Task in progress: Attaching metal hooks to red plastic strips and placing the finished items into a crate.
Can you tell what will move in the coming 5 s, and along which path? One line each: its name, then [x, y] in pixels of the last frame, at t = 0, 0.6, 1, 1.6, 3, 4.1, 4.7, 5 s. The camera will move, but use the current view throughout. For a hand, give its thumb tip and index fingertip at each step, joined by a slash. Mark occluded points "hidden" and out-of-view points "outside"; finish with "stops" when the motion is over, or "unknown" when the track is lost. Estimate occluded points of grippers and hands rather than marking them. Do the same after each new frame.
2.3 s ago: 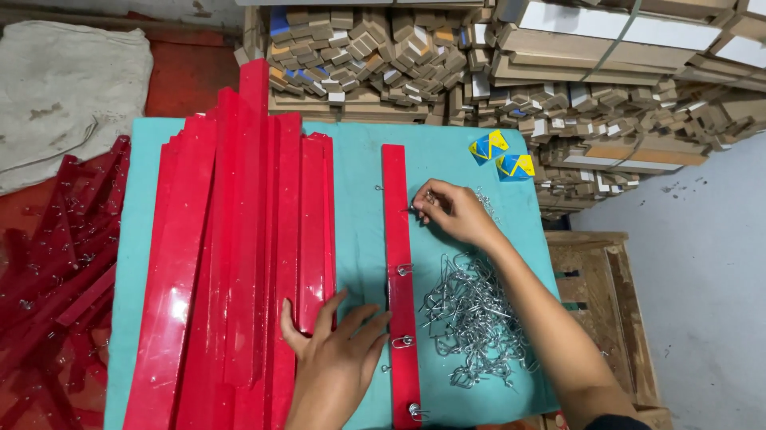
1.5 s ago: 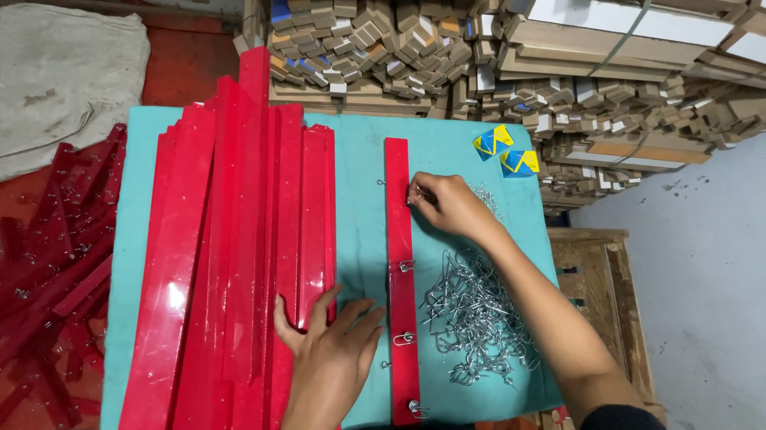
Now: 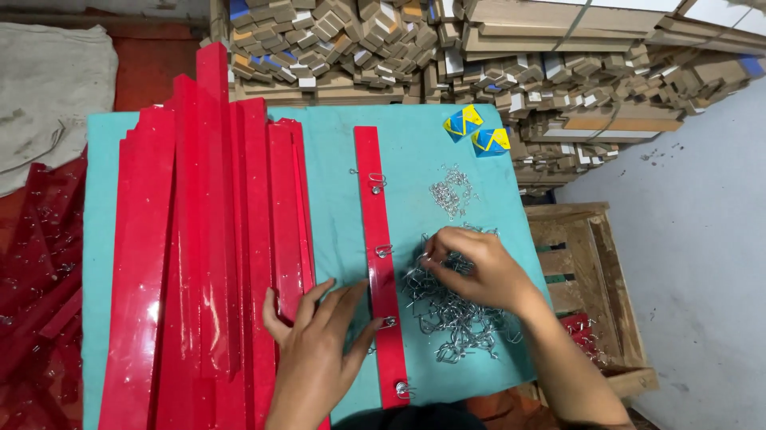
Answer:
red strip with hooks: [379, 263] [379, 263] [379, 263] [379, 263] [379, 263] [379, 263] [383, 282] [378, 268]
metal hook: [424, 254] [378, 295] [388, 245] [389, 137] [375, 130] hidden [369, 144] [361, 137]
left hand: [378, 323]/[363, 288] [373, 323]/[372, 310] [364, 314]/[361, 279] [378, 326]/[388, 309] [377, 328]/[384, 311] [379, 335]/[378, 310] [406, 378]/[370, 318] [414, 381]/[361, 317]
right hand: [424, 265]/[441, 265] [372, 296]/[372, 284] [392, 251]/[393, 249] [384, 137]/[389, 139] [383, 134]/[383, 134] [385, 140]/[370, 139] [377, 221]/[385, 197] [355, 225]/[380, 200]

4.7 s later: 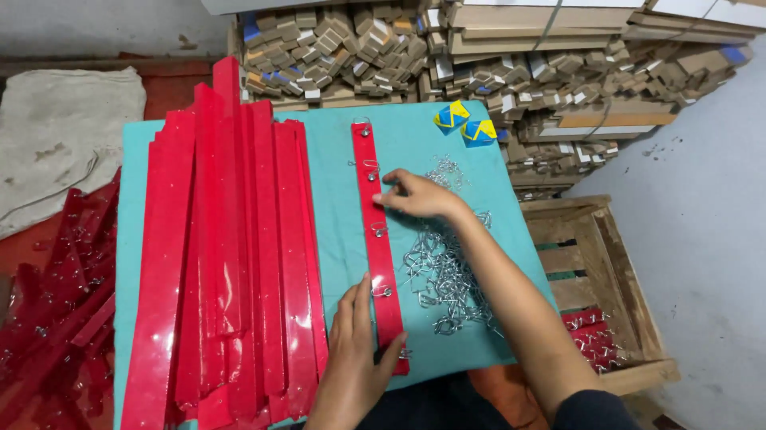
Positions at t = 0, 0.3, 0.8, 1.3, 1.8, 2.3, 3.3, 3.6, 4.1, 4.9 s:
red strip with hooks: [379, 245] [374, 237] [412, 206] [503, 239] [580, 282] [664, 281] [608, 285] [584, 290] [587, 298] [566, 308]
metal hook: [371, 170] [362, 166] [435, 117] [586, 191] [675, 265] [747, 273] hidden hidden hidden hidden
metal hook: [363, 127] [357, 123] [453, 49] [640, 149] [732, 245] outside [679, 274] [641, 279] [639, 291] [621, 297]
left hand: [404, 332]/[368, 277] [412, 339]/[362, 283] [390, 308]/[374, 277] [441, 321]/[422, 292] [506, 331]/[490, 304] [639, 302]/[621, 291] [608, 283]/[579, 283] [588, 288]/[558, 290] [581, 301]/[553, 295] [578, 311]/[543, 302]
right hand: [375, 199]/[383, 182] [356, 207]/[379, 186] [425, 145]/[418, 135] [651, 152]/[622, 143] [745, 224]/[722, 232] [757, 260]/[724, 262] [657, 271]/[633, 287] [612, 303]/[604, 299] [588, 323]/[587, 317] [570, 324]/[566, 316]

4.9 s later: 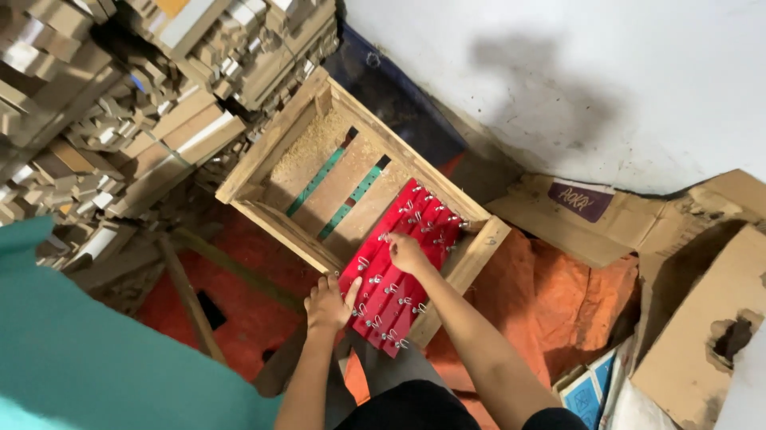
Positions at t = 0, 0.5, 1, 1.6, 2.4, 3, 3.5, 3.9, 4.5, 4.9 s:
left hand: [359, 279]/[333, 278] [354, 295]/[328, 280] outside/[195, 388] outside outside outside outside outside outside outside
right hand: [389, 252]/[382, 244] [388, 251]/[394, 234] [252, 340]/[240, 309] outside outside outside outside outside outside outside

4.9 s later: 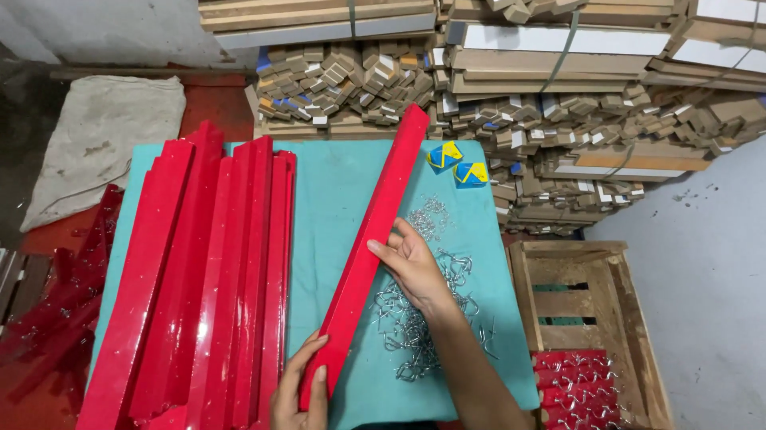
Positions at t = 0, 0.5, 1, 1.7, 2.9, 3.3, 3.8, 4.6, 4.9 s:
plain red strip: [366, 253] [358, 261] [374, 265] [377, 274] [380, 257] stops
small screw eye: hidden hidden hidden [419, 213] [387, 181] [383, 181] stops
left hand: [320, 369]/[325, 339] [334, 388]/[364, 357] [374, 363]/[380, 333] [377, 357]/[377, 315] [390, 361]/[376, 306] stops
right hand: [371, 243]/[372, 220] [388, 250]/[388, 236] [429, 222]/[428, 221] [422, 208]/[420, 211] [389, 179]/[391, 181] [384, 182]/[387, 185] [386, 185]/[380, 181] [383, 181]/[380, 179] [379, 181]/[394, 186]

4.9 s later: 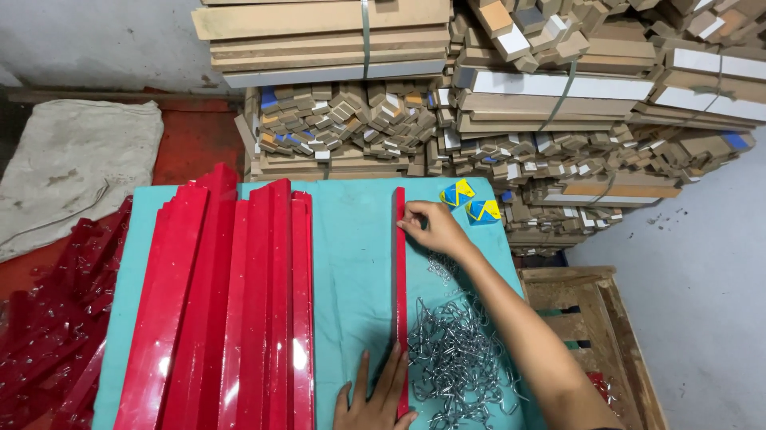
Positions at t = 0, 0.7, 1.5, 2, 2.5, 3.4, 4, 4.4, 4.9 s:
small screw eye: [400, 222] [400, 224] [400, 223] [401, 222] [400, 223] [400, 222] [401, 224] [402, 210] [403, 203]
small screw eye: hidden hidden hidden hidden hidden hidden hidden [433, 260] [429, 297]
left hand: [421, 414]/[405, 355] [425, 410]/[406, 355] [424, 412]/[405, 356] [424, 410]/[404, 355] [426, 410]/[404, 355] [424, 411]/[404, 356] outside/[413, 378] [416, 425]/[405, 358] [408, 426]/[397, 361]
right hand: [398, 223]/[415, 228] [399, 225]/[404, 227] [399, 226]/[405, 225] [405, 228]/[399, 223] [398, 225]/[410, 233] [399, 225]/[409, 224] [433, 245]/[432, 246] [439, 257]/[435, 258] [435, 298]/[430, 295]

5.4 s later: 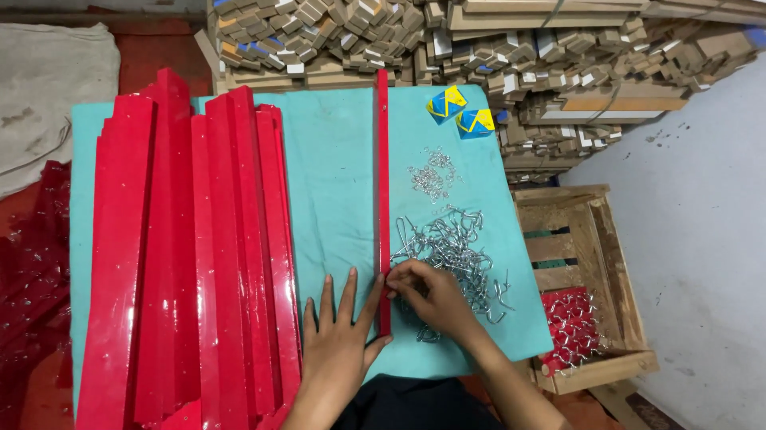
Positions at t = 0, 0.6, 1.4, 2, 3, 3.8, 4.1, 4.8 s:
right hand: [392, 285]/[389, 282] [396, 280]/[392, 279] [388, 295]/[389, 280] [387, 285]/[394, 297] [387, 289]/[380, 284] [380, 285]/[395, 296] [389, 291]/[380, 285] [388, 284]/[381, 284]

